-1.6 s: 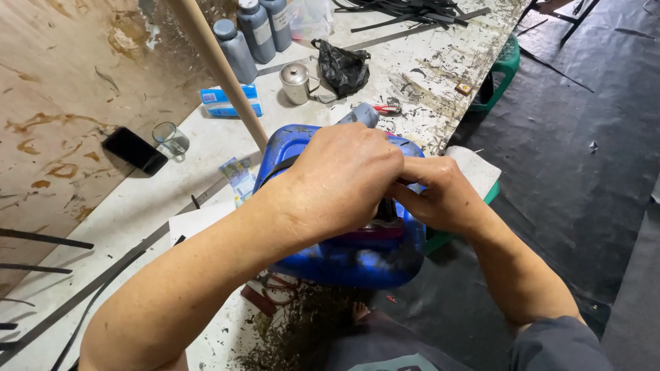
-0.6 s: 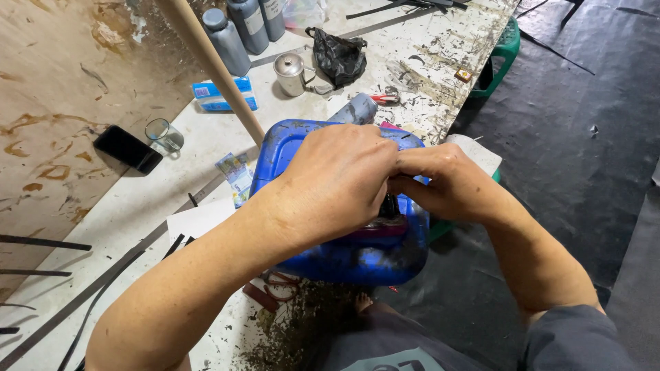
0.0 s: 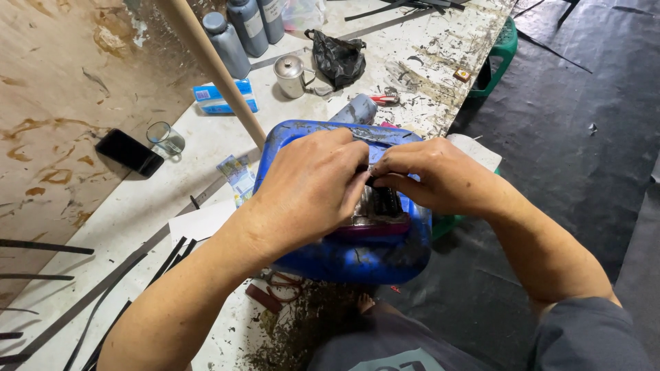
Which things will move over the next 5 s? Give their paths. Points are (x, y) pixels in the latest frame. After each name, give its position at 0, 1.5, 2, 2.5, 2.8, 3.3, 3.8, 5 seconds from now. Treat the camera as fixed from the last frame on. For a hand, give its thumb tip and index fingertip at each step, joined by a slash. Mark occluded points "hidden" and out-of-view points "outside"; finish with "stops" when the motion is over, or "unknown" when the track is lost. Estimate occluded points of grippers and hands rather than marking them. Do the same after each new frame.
long black strap: (371, 170) (385, 186) (391, 186) (392, 185) (387, 186) (392, 185) (382, 182) (380, 184)
left hand: (364, 176)/(348, 176) (366, 193)/(367, 191) stops
right hand: (377, 183)/(375, 182) (402, 185)/(416, 187) (414, 184)/(426, 186) (416, 187)/(422, 187) (405, 186)/(412, 188) (415, 188)/(422, 189) (390, 184)/(397, 185) (390, 184)/(397, 187)

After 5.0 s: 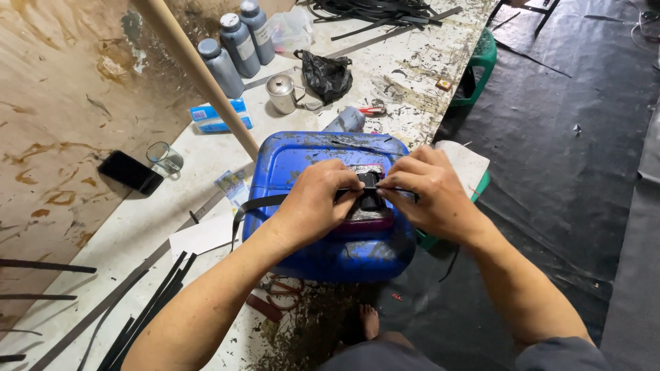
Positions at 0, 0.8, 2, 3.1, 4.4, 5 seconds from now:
long black strap: (369, 189) (370, 190) (368, 192) (380, 192) (373, 190) (386, 192)
right hand: (379, 188)/(385, 191) (377, 191)/(384, 192) (375, 192)/(384, 194) (397, 195)/(405, 196) (381, 191)/(389, 193) (412, 195)/(421, 198)

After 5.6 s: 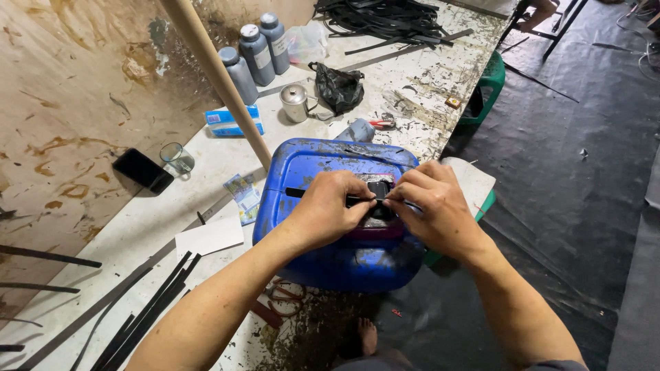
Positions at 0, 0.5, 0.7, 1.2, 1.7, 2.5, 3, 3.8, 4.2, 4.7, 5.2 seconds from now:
long black strap: (379, 200) (388, 203) (384, 203) (403, 204) (421, 203) (426, 201) (432, 204) (449, 292) (469, 342) outside outside
left hand: (369, 201)/(375, 200) (369, 204)/(372, 201) (369, 205)/(373, 205) (386, 207)/(386, 209) (401, 202)/(400, 203) (401, 199)/(399, 205) (407, 200)/(401, 205) (444, 292)/(432, 312) (456, 343)/(452, 362) outside outside
right hand: (386, 202)/(395, 204) (403, 204)/(414, 206) (391, 206)/(396, 205) (417, 204)/(427, 206) (445, 197)/(451, 205) (442, 192)/(458, 213) (446, 198)/(465, 223) (449, 303)/(456, 301) (475, 348)/(479, 336) outside outside

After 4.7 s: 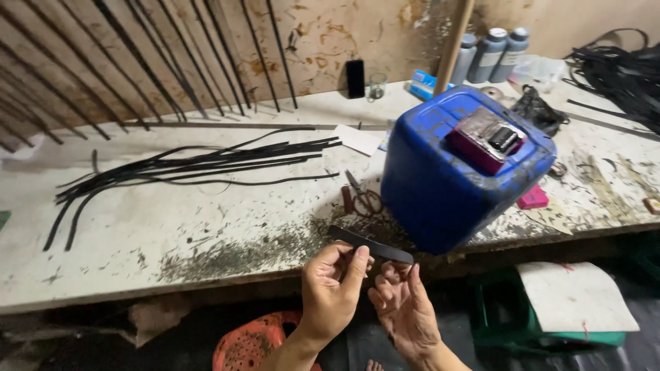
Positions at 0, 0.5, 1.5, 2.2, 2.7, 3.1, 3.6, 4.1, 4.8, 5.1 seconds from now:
long black strap: (390, 253) (314, 296) (249, 319) (244, 328) (212, 350) (211, 358) outside outside outside outside
left hand: (366, 251)/(369, 263) (287, 314)/(295, 318) (255, 334)/(265, 332) (256, 334)/(267, 332) (232, 346)/(249, 348) (232, 358)/(242, 354) outside outside outside outside
right hand: (416, 264)/(399, 263) (343, 293)/(343, 303) (324, 285)/(324, 300) (305, 299)/(302, 299) (289, 308)/(289, 314) (273, 321)/(270, 322) (277, 336)/(274, 338) (257, 357)/(248, 357) (254, 341)/(258, 348) (248, 350)/(245, 357)

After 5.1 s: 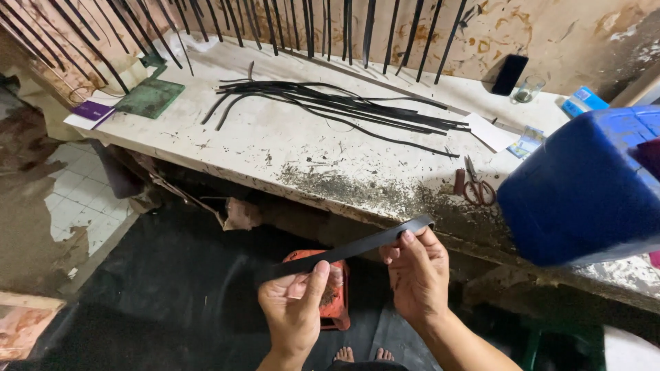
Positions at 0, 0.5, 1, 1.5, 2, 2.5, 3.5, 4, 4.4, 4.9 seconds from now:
long black strap: (315, 262) (316, 270) (304, 273) (288, 277) (290, 279) (280, 273) (243, 276) (262, 264) (273, 265) (286, 252)
left hand: (325, 264)/(334, 281) (339, 273)/(348, 280) (316, 283)/(317, 294) (292, 287)/(299, 312) (288, 290)/(299, 313) (271, 294)/(279, 307) (272, 271)/(272, 299) (291, 258)/(289, 269) (293, 262)/(294, 283) (306, 248)/(308, 263)
right hand: (407, 234)/(403, 238) (399, 247)/(393, 240) (400, 241)/(397, 239) (386, 241)/(387, 249) (363, 248)/(364, 251) (402, 208)/(409, 212) (327, 231)/(343, 237) (337, 219)/(350, 223) (346, 226)/(359, 227) (359, 204)/(381, 214)

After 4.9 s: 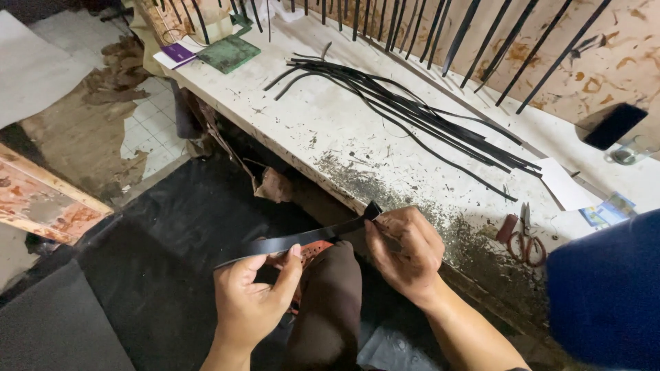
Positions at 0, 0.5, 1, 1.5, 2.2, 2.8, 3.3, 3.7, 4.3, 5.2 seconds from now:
long black strap: (273, 245) (252, 210) (258, 114) outside outside outside outside outside outside outside
left hand: (295, 249)/(292, 265) (278, 212)/(270, 229) (280, 119)/(273, 133) outside outside outside outside outside outside outside
right hand: (368, 222)/(388, 242) (355, 188)/(369, 199) (346, 97)/(367, 119) outside unknown

